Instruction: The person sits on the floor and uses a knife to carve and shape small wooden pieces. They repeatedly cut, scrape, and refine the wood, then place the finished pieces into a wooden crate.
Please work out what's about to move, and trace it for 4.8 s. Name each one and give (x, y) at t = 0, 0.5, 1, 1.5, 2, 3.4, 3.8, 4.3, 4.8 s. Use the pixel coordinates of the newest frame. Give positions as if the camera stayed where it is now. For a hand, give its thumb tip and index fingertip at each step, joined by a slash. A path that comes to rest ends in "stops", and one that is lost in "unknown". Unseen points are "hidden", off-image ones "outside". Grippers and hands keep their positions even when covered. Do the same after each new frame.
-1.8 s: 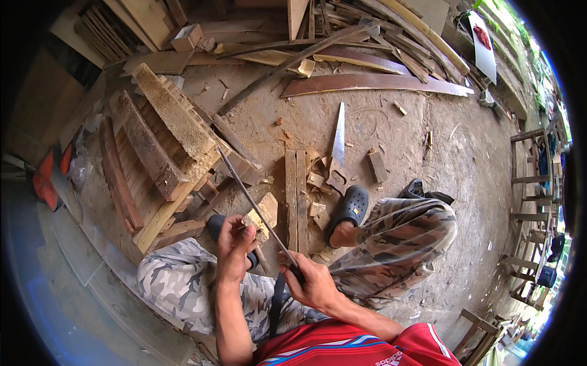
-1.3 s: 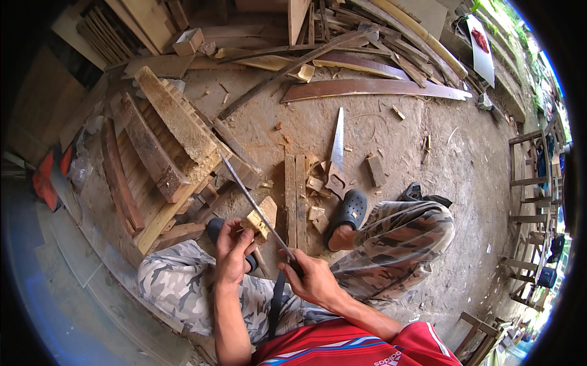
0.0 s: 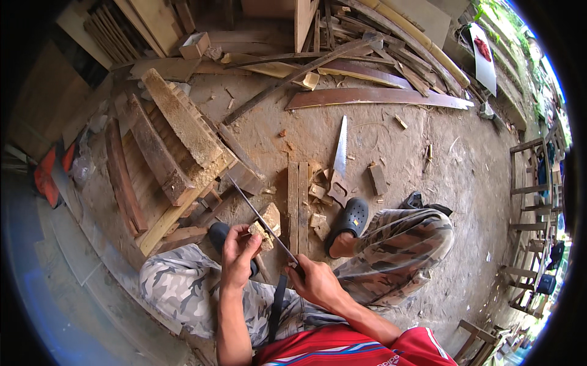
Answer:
long machete knife: (266, 224) (272, 225) (266, 225) (266, 226) (291, 210) (261, 234) (270, 223) (273, 234) (271, 222)
right hand: (290, 271)/(294, 262) (290, 269)/(298, 268) (290, 269)/(296, 264) (294, 268)/(302, 264) (302, 257)/(309, 250) (287, 282)/(288, 275) (294, 272)/(293, 262) stops

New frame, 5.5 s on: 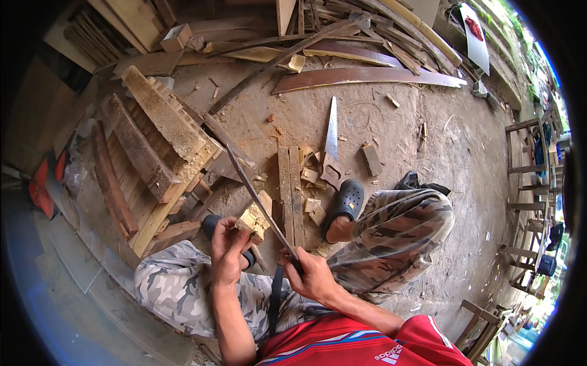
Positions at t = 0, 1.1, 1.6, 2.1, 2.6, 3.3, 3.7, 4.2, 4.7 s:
long machete knife: (264, 210) (252, 221) (266, 209) (258, 216) (252, 221) (265, 216) (257, 223) (255, 219) (257, 217)

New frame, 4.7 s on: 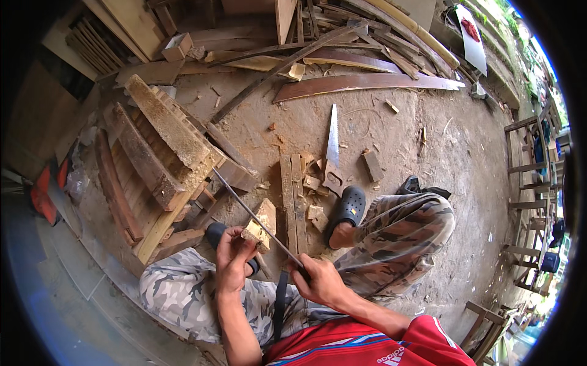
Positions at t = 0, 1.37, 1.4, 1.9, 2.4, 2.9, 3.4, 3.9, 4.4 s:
long machete knife: (261, 224) (271, 231) (270, 231) (297, 201) (272, 218) (251, 232) (235, 231) (235, 225) (234, 231)
pale wooden plank with notched end: (262, 225) (264, 229) (263, 229) (245, 213) (242, 210) (244, 216) (246, 222) stops
left hand: (250, 240)/(244, 230) (252, 246)/(243, 232) (251, 245)/(242, 231) (213, 222)/(215, 209) (203, 221)/(206, 211) (206, 233)/(208, 220) (217, 244)/(217, 230) stops
right hand: (294, 270)/(296, 265) (288, 275)/(293, 279) (289, 273)/(294, 279) (299, 241)/(303, 247) (286, 259)/(293, 260) (281, 270)/(282, 262) (277, 272)/(277, 263) (272, 269)/(273, 264) (272, 272)/(274, 264)

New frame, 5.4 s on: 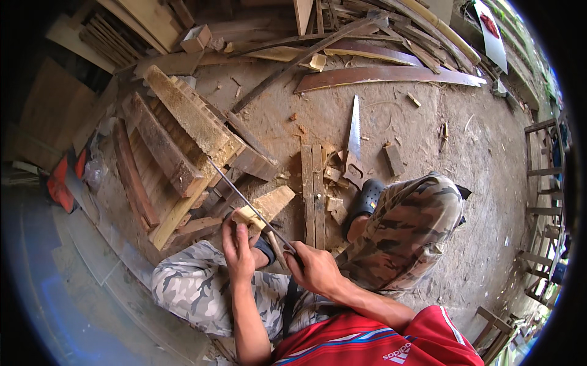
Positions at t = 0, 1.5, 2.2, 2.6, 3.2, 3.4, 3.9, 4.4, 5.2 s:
long machete knife: (256, 211) (266, 216) (270, 216) (334, 178) (338, 178) (334, 182) (334, 184) (342, 190) (383, 157)
pale wooden plank with notched end: (266, 208) (265, 210) (268, 211) (262, 210) (250, 208) (251, 205) (259, 192) (255, 193) (297, 164)
left hand: (239, 225)/(237, 213) (243, 227)/(241, 214) (246, 228)/(243, 213) (240, 222)/(239, 209) (222, 220)/(224, 206) (243, 202)/(244, 203) (263, 193)/(266, 196) (202, 226)/(208, 214) (227, 217)/(239, 199)
right hand: (288, 256)/(296, 254) (294, 256)/(299, 253) (298, 253)/(306, 252) (331, 228)/(336, 227) (336, 222)/(336, 231) (333, 223)/(334, 230) (332, 223)/(334, 230) (336, 215)/(342, 221) (383, 185)/(385, 169)

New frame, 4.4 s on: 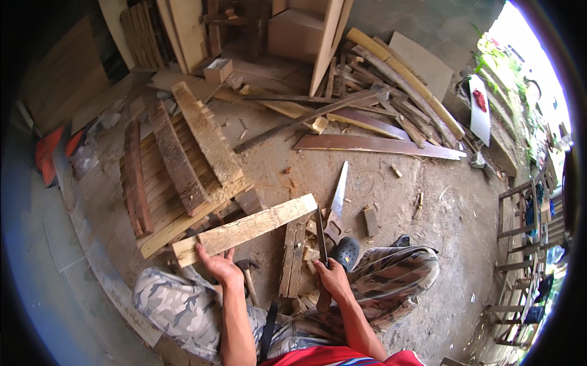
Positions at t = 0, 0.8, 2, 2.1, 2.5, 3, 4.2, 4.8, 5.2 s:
long machete knife: (322, 242) (361, 218) (349, 202) stops
pale wooden plank with notched end: (248, 229) (288, 212) (291, 214) (285, 217) (272, 224) (253, 229) (279, 241) (281, 245) (284, 236)
left hand: (194, 247)/(198, 238) (214, 246)/(229, 232) (216, 238)/(245, 216) (235, 239)/(243, 217) (243, 238)/(212, 230) (220, 235)/(207, 239) (208, 279)/(192, 252) (211, 278)/(193, 256) (207, 246)/(193, 234)
right hand: (316, 261)/(320, 268) (358, 243)/(361, 230) (378, 186)/(377, 179) (371, 190)/(369, 185) (353, 199)/(348, 202) (331, 205)/(339, 211) (404, 185)/(402, 195) (413, 186)/(406, 199) (389, 182)/(396, 203)

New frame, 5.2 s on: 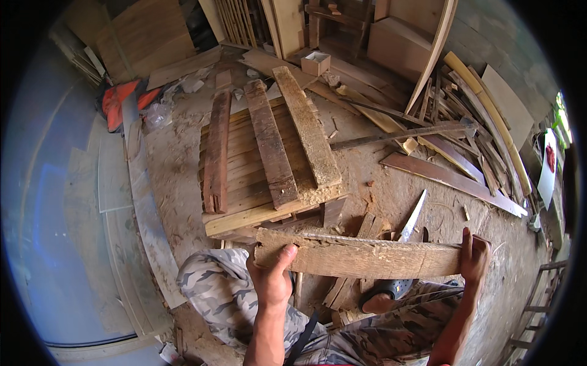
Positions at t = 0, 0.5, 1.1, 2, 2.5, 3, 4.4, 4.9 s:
pale wooden plank with notched end: (367, 257) (371, 261) (382, 264) (325, 227) (333, 176) (391, 150) (419, 178) (391, 167)
rough pale sawdust-covered plank: (307, 125) (307, 125) (307, 125) (307, 125) (307, 125) (304, 118) (338, 246) (346, 263)
left hand: (291, 248)/(276, 231) (291, 273)/(284, 250) (308, 290)/(304, 279) (231, 162)/(229, 179) (220, 144)/(207, 145) (319, 137)/(287, 115) (336, 268)/(334, 254) (319, 179)/(300, 164)
right hand: (469, 229)/(467, 252) (480, 232)/(474, 244) (485, 233)/(479, 234) (393, 271)/(410, 221) (388, 239)/(405, 211) (413, 215)/(432, 209) (431, 241)/(451, 232) (415, 232)/(435, 222)

